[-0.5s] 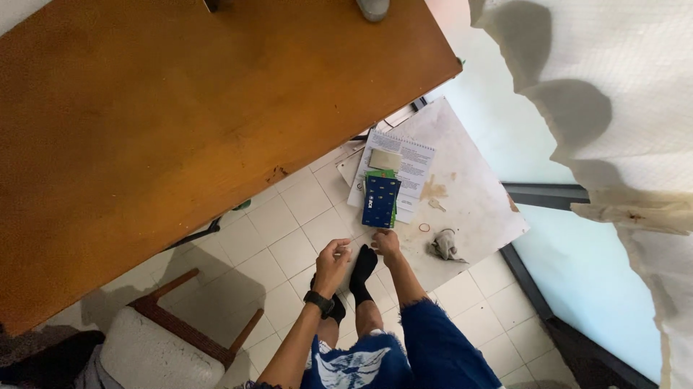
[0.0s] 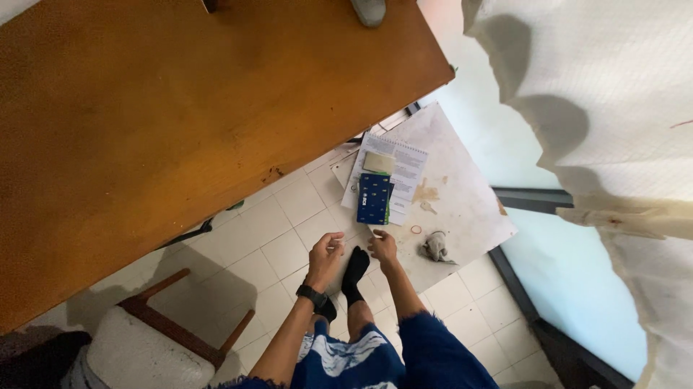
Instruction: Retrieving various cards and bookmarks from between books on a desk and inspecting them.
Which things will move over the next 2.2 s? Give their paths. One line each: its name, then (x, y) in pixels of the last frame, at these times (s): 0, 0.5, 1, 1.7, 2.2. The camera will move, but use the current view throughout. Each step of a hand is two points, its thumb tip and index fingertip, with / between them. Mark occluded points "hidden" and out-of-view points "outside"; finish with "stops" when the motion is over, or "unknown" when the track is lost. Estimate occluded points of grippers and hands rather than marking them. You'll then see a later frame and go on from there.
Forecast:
left hand: (341, 244)/(343, 236) (298, 275)/(304, 263) (177, 246)/(188, 233) (176, 25)/(195, 36) outside/(208, 3)
right hand: (371, 239)/(373, 231) (350, 262)/(350, 251) (213, 237)/(219, 224) (235, 67)/(230, 54) (252, 60)/(271, 68)

